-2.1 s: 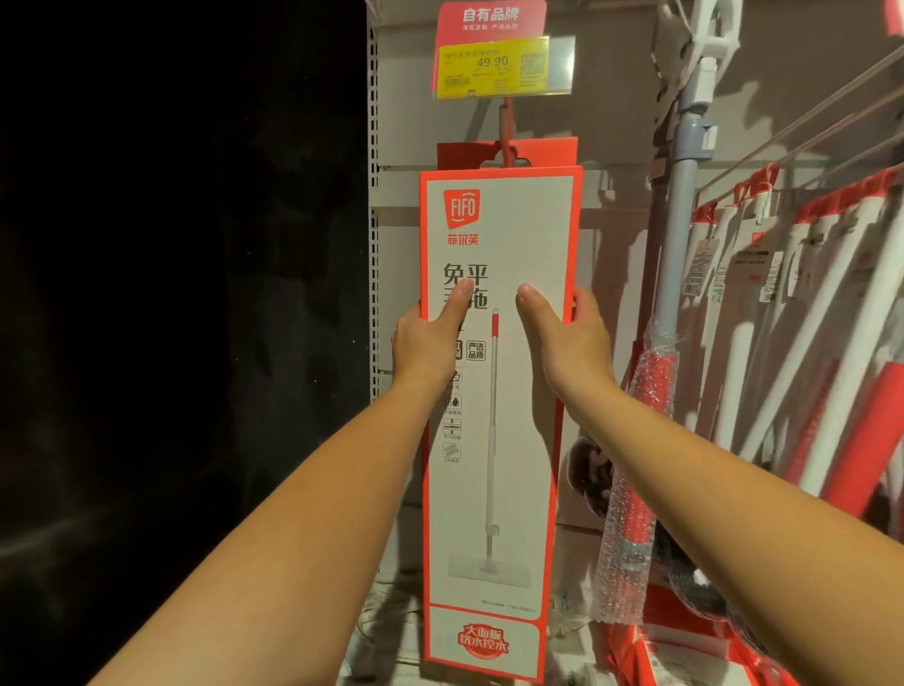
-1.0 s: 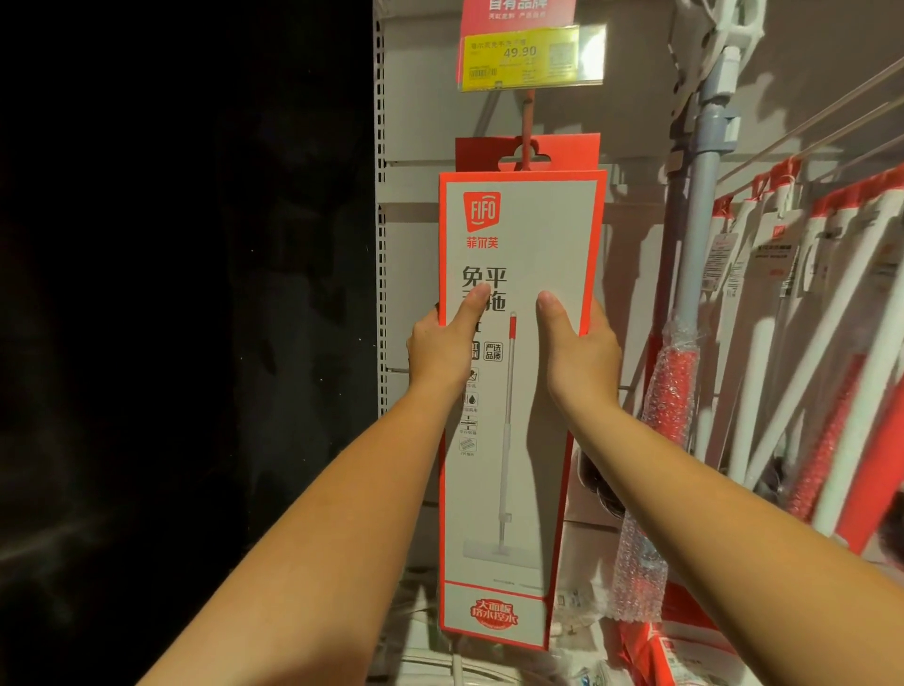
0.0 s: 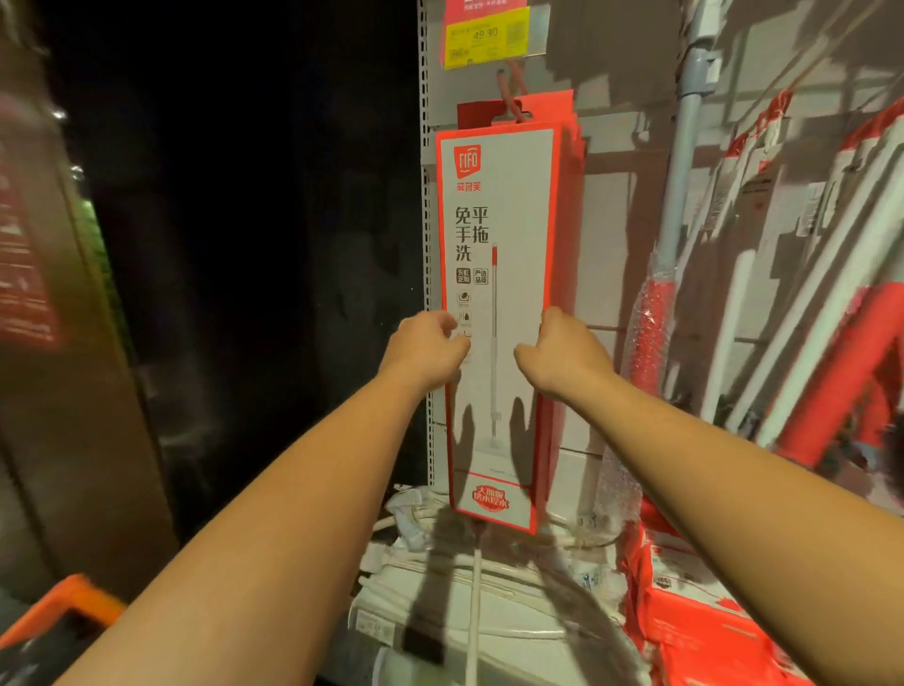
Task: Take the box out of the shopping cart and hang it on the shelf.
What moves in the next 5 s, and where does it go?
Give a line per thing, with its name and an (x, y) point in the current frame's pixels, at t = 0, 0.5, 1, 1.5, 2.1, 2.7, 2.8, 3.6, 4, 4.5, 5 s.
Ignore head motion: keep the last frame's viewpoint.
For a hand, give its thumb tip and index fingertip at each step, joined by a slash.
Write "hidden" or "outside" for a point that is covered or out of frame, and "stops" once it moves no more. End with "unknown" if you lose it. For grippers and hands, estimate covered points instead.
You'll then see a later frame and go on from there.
red and white flat mop box: (497, 332) (538, 348) stops
left hand: (469, 332)/(459, 319) (364, 446)/(350, 451) outside unknown
right hand: (525, 344)/(542, 327) (432, 440)/(447, 436) outside/(51, 684) unknown

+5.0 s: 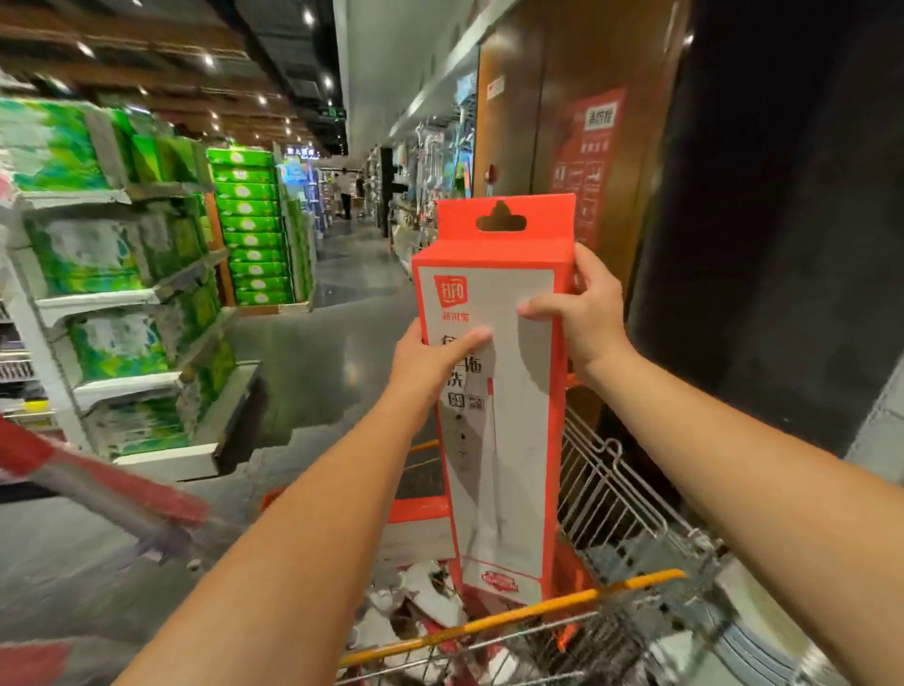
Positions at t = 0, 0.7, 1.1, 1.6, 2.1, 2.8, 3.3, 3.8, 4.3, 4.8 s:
red and white flat mop box: (500, 424) (676, 438) (815, 538) (867, 540) (903, 534) outside outside outside outside outside
left hand: (486, 335)/(465, 316) (789, 266)/(733, 260) outside outside outside outside outside outside outside outside
right hand: (515, 306)/(533, 268) (873, 285)/(877, 255) outside outside outside outside outside outside outside outside

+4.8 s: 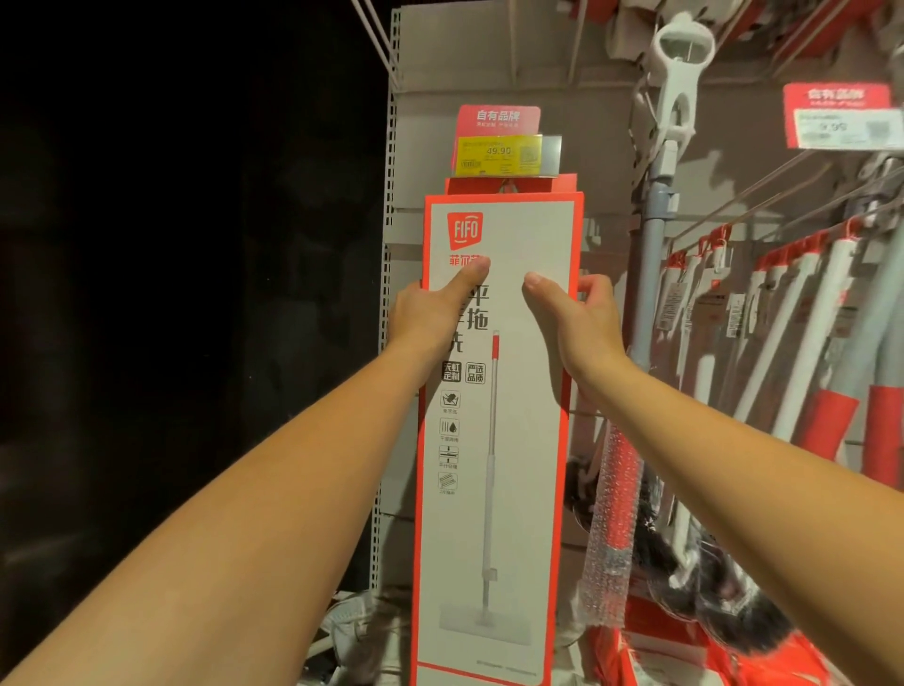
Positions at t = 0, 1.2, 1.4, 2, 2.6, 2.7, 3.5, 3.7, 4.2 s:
red and white flat mop box: (494, 446) outside outside outside outside outside outside outside outside
left hand: (481, 262)/(469, 285) outside outside outside outside outside outside outside outside
right hand: (521, 273)/(556, 284) outside outside outside outside outside outside outside outside

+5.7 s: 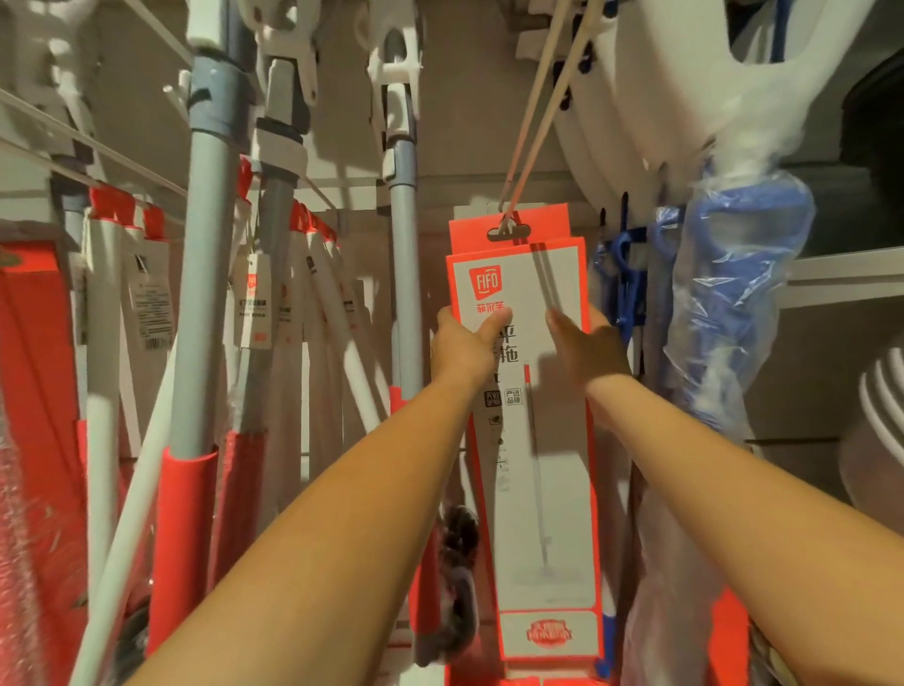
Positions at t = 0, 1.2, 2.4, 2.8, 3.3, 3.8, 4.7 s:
left hand: (502, 309)/(472, 312) (307, 654)/(267, 658) unknown
right hand: (550, 300)/(555, 300) (447, 612)/(456, 591) unknown

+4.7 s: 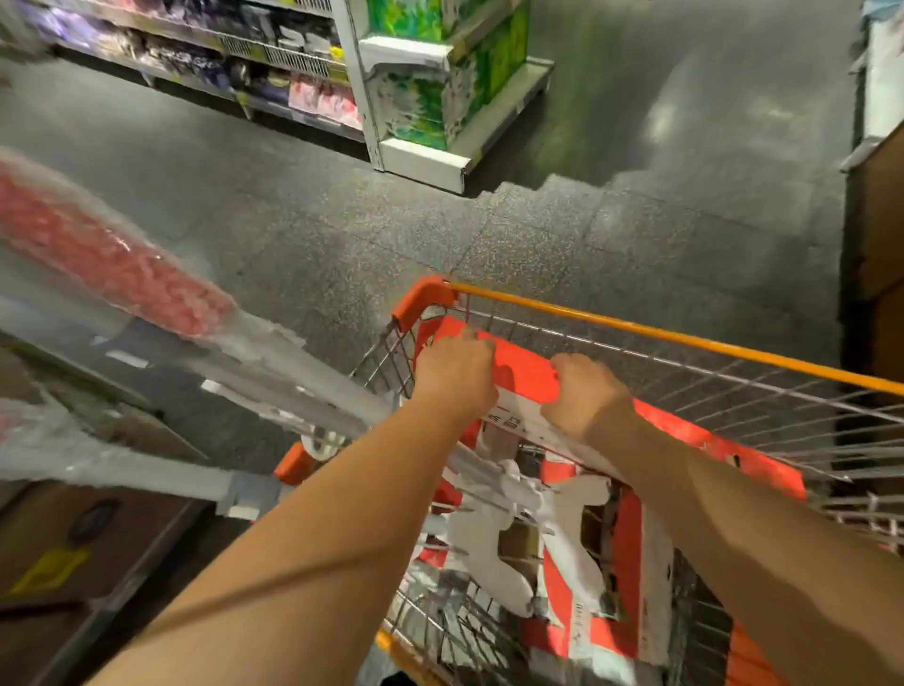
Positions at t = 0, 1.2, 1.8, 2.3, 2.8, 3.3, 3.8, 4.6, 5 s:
red and white flat mop box: (593, 424) (661, 424) hidden hidden hidden hidden hidden hidden hidden
left hand: (488, 379)/(485, 350) (569, 376)/(571, 300) outside/(659, 123) unknown
right hand: (550, 402)/(554, 373) (594, 390)/(618, 354) (875, 386)/outside unknown

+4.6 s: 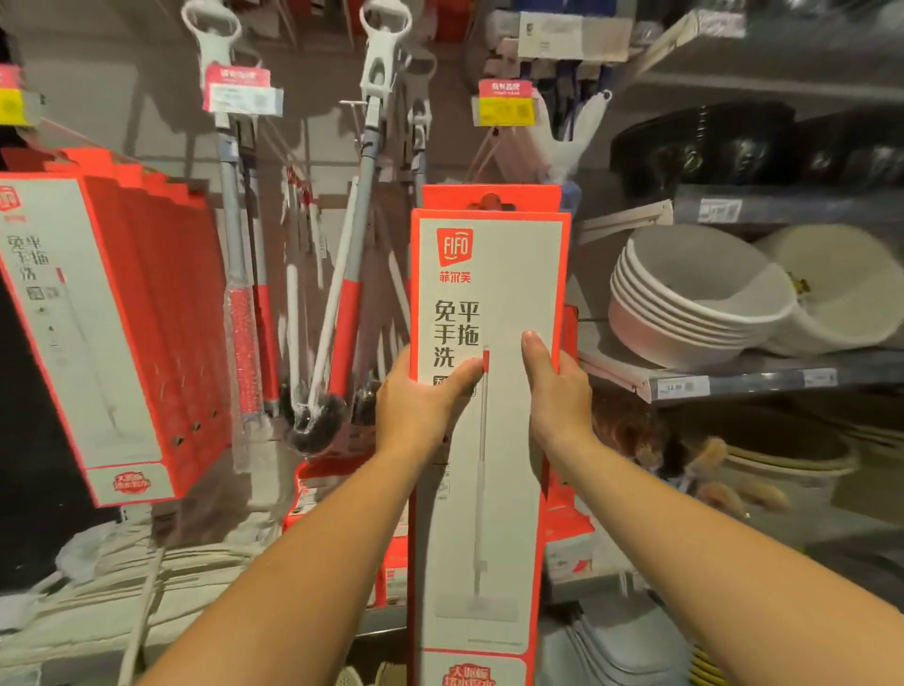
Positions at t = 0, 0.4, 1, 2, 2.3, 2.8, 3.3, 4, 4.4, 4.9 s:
red and white flat mop box: (484, 453) (504, 390) (488, 320) (500, 290) (507, 290) (505, 305) (498, 311) (481, 310) stops
left hand: (477, 359)/(447, 345) (498, 319)/(471, 312) (459, 244)/(463, 252) (471, 218)/(469, 224) (477, 216)/(469, 224) (480, 220)/(470, 236) (472, 235)/(467, 248) (460, 249)/(450, 253) (462, 255)/(453, 260) (462, 253)/(450, 260)
right hand: (519, 328)/(514, 340) (535, 288)/(523, 311) (517, 228)/(515, 245) (525, 208)/(517, 219) (530, 206)/(521, 215) (532, 209)/(523, 221) (514, 220)/(508, 247) (497, 243)/(498, 249) stops

